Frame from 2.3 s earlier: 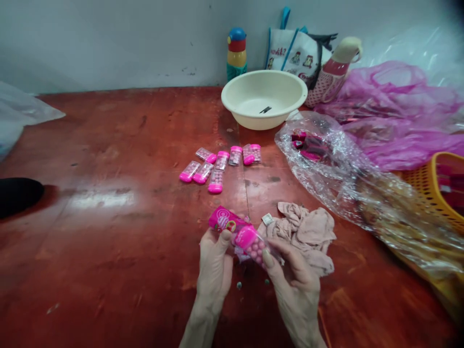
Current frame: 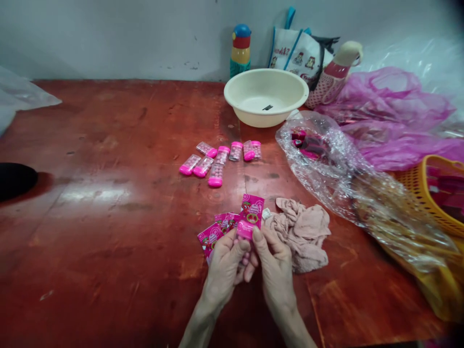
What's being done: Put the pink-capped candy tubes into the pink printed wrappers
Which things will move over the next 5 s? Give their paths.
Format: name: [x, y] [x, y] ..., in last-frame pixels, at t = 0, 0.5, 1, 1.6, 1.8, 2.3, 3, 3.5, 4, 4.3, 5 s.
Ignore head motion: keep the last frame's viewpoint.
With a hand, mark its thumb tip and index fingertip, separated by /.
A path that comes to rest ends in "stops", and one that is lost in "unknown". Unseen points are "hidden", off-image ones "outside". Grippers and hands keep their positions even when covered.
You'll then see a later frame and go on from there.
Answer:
pink-capped candy tube: [244, 239] [244, 235] [246, 239] [243, 236] [243, 236] [238, 233] [242, 241] [235, 244] [223, 248] [228, 248] [228, 246]
pink printed wrapper: [251, 214] [250, 212] [255, 212] [252, 212] [252, 212] [241, 206] [230, 217] [223, 216] [214, 212] [221, 217] [221, 218]
left hand: [251, 237]/[250, 245] [245, 232]/[240, 231] [247, 237]/[248, 238] [243, 233]/[242, 224] [240, 233]/[238, 229] [229, 228]/[233, 230] [242, 229]/[256, 227] [235, 229]/[250, 233] [218, 227]/[230, 219] [234, 233]/[240, 226] [230, 235]/[247, 234]
right hand: [255, 233]/[248, 248] [247, 235]/[241, 245] [251, 221]/[247, 233] [252, 225]/[245, 244] [250, 229]/[243, 248] [230, 242]/[228, 227] [244, 255]/[239, 236] [235, 257]/[230, 238] [221, 261]/[215, 252] [227, 270]/[225, 245] [229, 261]/[226, 244]

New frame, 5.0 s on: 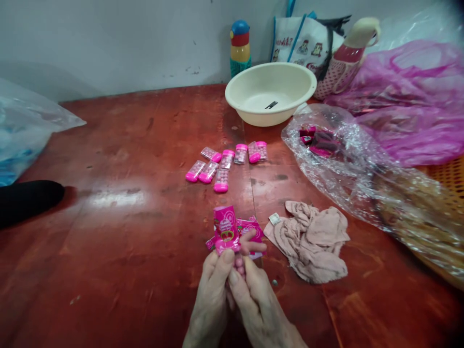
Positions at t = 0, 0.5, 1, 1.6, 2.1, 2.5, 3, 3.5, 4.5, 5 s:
pink-capped candy tube: [235, 257] [234, 256] [226, 252] [235, 247] [241, 264] [235, 265] [239, 260] [233, 251] [229, 248] [227, 254]
pink printed wrapper: [226, 227] [229, 226] [219, 224] [241, 223] [236, 226] [230, 229] [233, 229] [226, 225] [225, 227] [235, 228]
left hand: [235, 246]/[254, 245] [224, 239]/[242, 234] [224, 245]/[233, 235] [239, 250]/[242, 251] [229, 254]/[234, 245] [220, 256]/[230, 259] [226, 252]/[234, 257] [220, 248]/[226, 250] [222, 249]/[228, 244] [238, 256]/[241, 253]
right hand: [236, 274]/[234, 253] [237, 271]/[232, 253] [242, 255]/[234, 243] [239, 246]/[235, 249] [246, 239]/[241, 246] [239, 240]/[236, 259] [244, 235]/[239, 248] [233, 246]/[228, 262] [232, 262]/[227, 256] [235, 237]/[229, 245]

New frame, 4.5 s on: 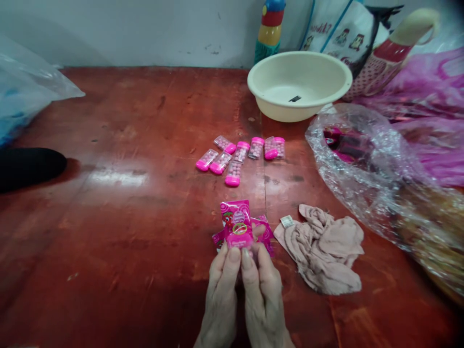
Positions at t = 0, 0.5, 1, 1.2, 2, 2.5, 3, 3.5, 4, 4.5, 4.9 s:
pink-capped candy tube: [240, 246] [240, 253] [243, 248] [248, 258] [247, 248] [248, 252] [248, 255] [249, 250] [245, 258] [249, 261] [245, 259]
pink printed wrapper: [237, 223] [250, 226] [258, 229] [277, 238] [267, 225] [269, 233] [269, 236] [265, 233] [244, 232] [232, 232] [226, 230]
left hand: [234, 246]/[237, 241] [251, 256]/[254, 253] [243, 250]/[244, 257] [258, 260]/[258, 261] [247, 249]/[248, 231] [248, 250]/[251, 252] [255, 253]/[248, 231] [250, 246]/[249, 230] [242, 242]/[244, 238] [244, 242]/[255, 236] [234, 243]/[252, 231]
right hand: [244, 262]/[238, 254] [251, 237]/[243, 244] [244, 251]/[244, 259] [256, 244]/[253, 250] [261, 241]/[255, 250] [252, 248]/[248, 249] [246, 245]/[244, 247] [249, 245]/[244, 254] [245, 257]/[241, 247] [248, 284]/[252, 251] [248, 273]/[239, 254]

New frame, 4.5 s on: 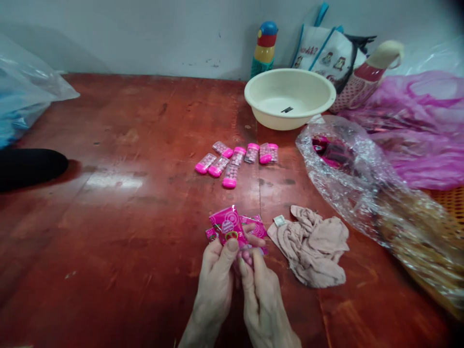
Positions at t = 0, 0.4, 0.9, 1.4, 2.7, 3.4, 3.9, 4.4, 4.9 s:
pink-capped candy tube: [244, 253] [241, 252] [229, 241] [225, 246] [230, 238] [227, 233] [223, 232] [228, 235] [229, 236]
pink printed wrapper: [228, 228] [224, 225] [218, 223] [227, 219] [231, 213] [227, 213] [224, 213] [230, 214] [230, 214]
left hand: [239, 235]/[249, 231] [231, 236]/[247, 227] [227, 236]/[238, 226] [225, 239]/[232, 234] [229, 233]/[229, 221] [227, 230]/[231, 225] [225, 228]/[230, 225] [228, 231]/[233, 227] [228, 230]/[234, 227]
right hand: [243, 276]/[247, 246] [243, 264]/[235, 248] [241, 250]/[230, 244] [247, 247]/[233, 234] [240, 241]/[232, 229] [245, 228]/[237, 238] [241, 227]/[232, 226] [249, 234]/[237, 240] [246, 235]/[239, 244]

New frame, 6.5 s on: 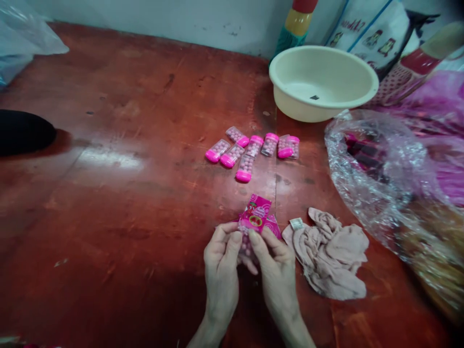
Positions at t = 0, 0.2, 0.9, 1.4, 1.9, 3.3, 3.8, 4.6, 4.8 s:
pink-capped candy tube: [247, 240] [254, 240] [250, 246] [256, 250] [259, 251] [263, 248] [259, 239] hidden hidden
pink printed wrapper: [254, 217] [259, 214] [258, 219] [258, 222] [259, 223] [257, 231] [250, 221] hidden hidden
crumpled beige cloth: [330, 253] [330, 253] [330, 253] [330, 253] [330, 253] [330, 253] [330, 253] [333, 247] [329, 241]
left hand: [241, 234]/[243, 231] [245, 237]/[245, 230] [240, 244]/[250, 236] [242, 248]/[254, 238] [245, 243]/[249, 252] [262, 242]/[268, 236] [259, 231]/[261, 244] unknown
right hand: [250, 235]/[243, 238] [260, 231]/[250, 232] [253, 245]/[244, 253] [259, 250]/[249, 263] [258, 250]/[251, 267] unknown

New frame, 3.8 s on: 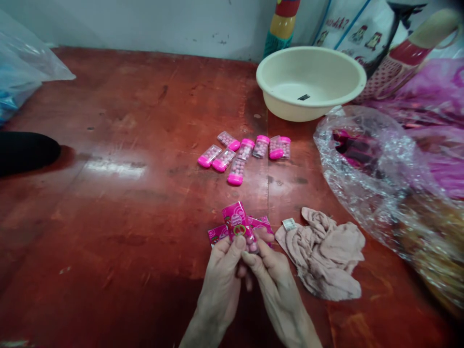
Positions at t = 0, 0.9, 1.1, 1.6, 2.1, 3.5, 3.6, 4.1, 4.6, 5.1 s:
pink printed wrapper: [262, 228] [262, 228] [262, 228] [262, 228] [256, 228] [246, 249] [246, 248] [240, 251] [238, 251] [235, 245]
crumpled beige cloth: [324, 252] [324, 247] [323, 241] [324, 251] [327, 256] [323, 258] stops
right hand: [244, 253]/[237, 261] [298, 266]/[308, 239] [309, 264]/[305, 249] [329, 291]/[334, 265] [333, 264]/[332, 244] [249, 257]/[242, 257] [248, 258]/[243, 267] [243, 260]/[245, 256] [246, 257]/[240, 266] [239, 254]/[237, 254]

